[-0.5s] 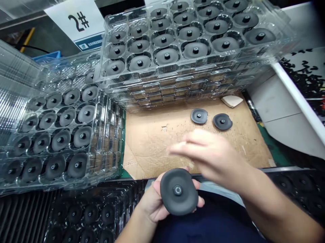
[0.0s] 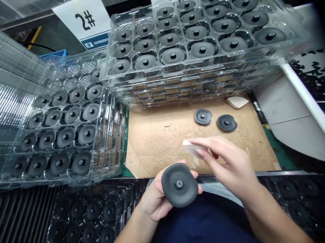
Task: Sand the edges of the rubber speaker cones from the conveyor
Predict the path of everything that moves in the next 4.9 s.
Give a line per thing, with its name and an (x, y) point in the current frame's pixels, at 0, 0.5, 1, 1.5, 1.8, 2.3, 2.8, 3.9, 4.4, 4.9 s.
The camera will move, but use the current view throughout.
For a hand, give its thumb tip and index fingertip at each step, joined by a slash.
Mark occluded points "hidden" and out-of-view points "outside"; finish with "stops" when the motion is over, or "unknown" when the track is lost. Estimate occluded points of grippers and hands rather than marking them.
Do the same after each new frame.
black rubber speaker cone: (179, 185) (176, 177) (167, 173) (164, 167) (165, 173) (166, 182) (183, 184) (199, 194) (200, 196) (194, 189)
cream wedge-shaped sponge: (193, 149) (170, 157) (192, 151) (160, 188) (192, 147) (186, 148) stops
left hand: (167, 183)/(186, 167) (165, 181)/(168, 155) (156, 184)/(161, 156) (161, 182)/(163, 152) (150, 183)/(157, 154) (162, 199)/(152, 157) (195, 198)/(153, 160) (207, 208)/(180, 174) (204, 198)/(203, 203) (200, 195)/(184, 181)
right hand: (193, 158)/(180, 152) (186, 160)/(169, 162) (191, 156)/(181, 148) (172, 190)/(155, 185) (192, 149)/(184, 145) (193, 159)/(184, 158) (202, 176)/(196, 170) (218, 201)/(213, 198) (216, 194)/(219, 203) (211, 188)/(211, 192)

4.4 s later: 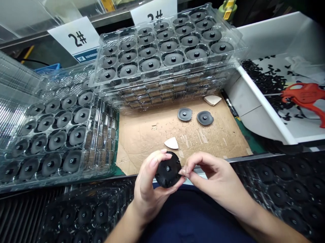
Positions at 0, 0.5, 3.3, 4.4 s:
black rubber speaker cone: (168, 169) (165, 166) outside hidden
left hand: (179, 178)/(157, 162) (176, 176)/(148, 153) unknown
right hand: (185, 171)/(185, 176) (181, 166)/(181, 169) outside outside

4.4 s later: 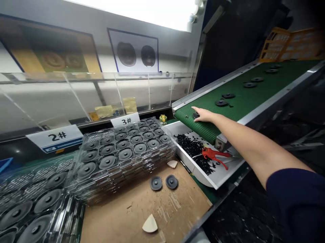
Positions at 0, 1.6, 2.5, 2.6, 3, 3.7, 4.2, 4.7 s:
cream wedge-shaped sponge: (150, 224) (150, 224) outside outside (129, 238) (159, 232) (164, 225) outside
black rubber speaker cone: (196, 115) outside outside outside outside outside outside outside
right hand: (189, 114)/(189, 109) outside/(155, 241) outside outside outside (159, 225)/(152, 220) (164, 226)/(159, 221) outside

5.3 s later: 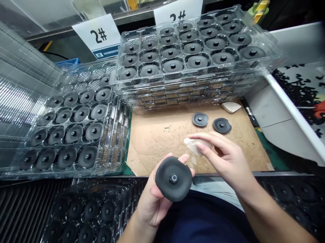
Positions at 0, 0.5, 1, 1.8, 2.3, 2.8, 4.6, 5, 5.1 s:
cream wedge-shaped sponge: (194, 146) (213, 153) (174, 173) (170, 193) (190, 170) hidden (163, 183) (184, 161) (188, 157)
black rubber speaker cone: (174, 179) (178, 177) (179, 184) (166, 174) (178, 176) (179, 190) hidden (169, 178) (172, 179)
left hand: (157, 188)/(171, 155) (163, 189)/(176, 158) (163, 195)/(175, 162) (167, 182)/(165, 156) (168, 188)/(174, 156) (167, 189)/(183, 164) unknown
right hand: (197, 148)/(187, 144) (208, 161)/(199, 150) (189, 169)/(171, 174) (170, 192)/(155, 190) (200, 172)/(184, 169) (180, 177)/(165, 182) (174, 188)/(158, 192) (185, 162)/(178, 159) (190, 157)/(183, 152)

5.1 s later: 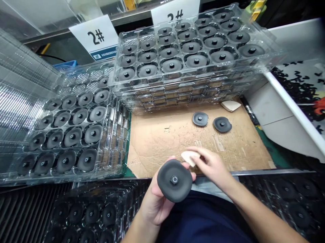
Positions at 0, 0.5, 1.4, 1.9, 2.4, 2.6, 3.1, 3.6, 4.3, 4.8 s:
cream wedge-shaped sponge: (190, 157) (153, 200) (174, 193) (173, 169) (172, 150) (171, 158) (170, 178) (175, 156) stops
black rubber speaker cone: (175, 181) (172, 179) (169, 173) (183, 180) (173, 176) (169, 174) (159, 168) (148, 179) (170, 190) (187, 223)
left hand: (156, 190)/(172, 160) (167, 182)/(175, 163) (173, 180)/(170, 155) (178, 187)/(177, 157) unknown
right hand: (192, 158)/(184, 153) (170, 197)/(154, 194) (173, 188)/(159, 185) (199, 175)/(183, 169) (185, 157)/(171, 159) (186, 158)/(179, 157) (177, 176)/(165, 173) (180, 158)/(173, 152) (186, 191)/(178, 185) (198, 240)/(196, 229)

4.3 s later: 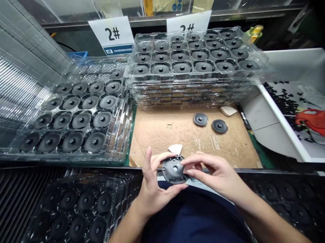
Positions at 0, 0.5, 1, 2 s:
black rubber speaker cone: (175, 169) (189, 194) (201, 186) (203, 177)
left hand: (182, 184)/(149, 148) (197, 216)/(182, 166) (202, 203)/(181, 164) (203, 190)/(193, 163)
right hand: (189, 171)/(182, 166) (199, 204)/(197, 197) (218, 198)/(212, 192) (226, 179)/(222, 179)

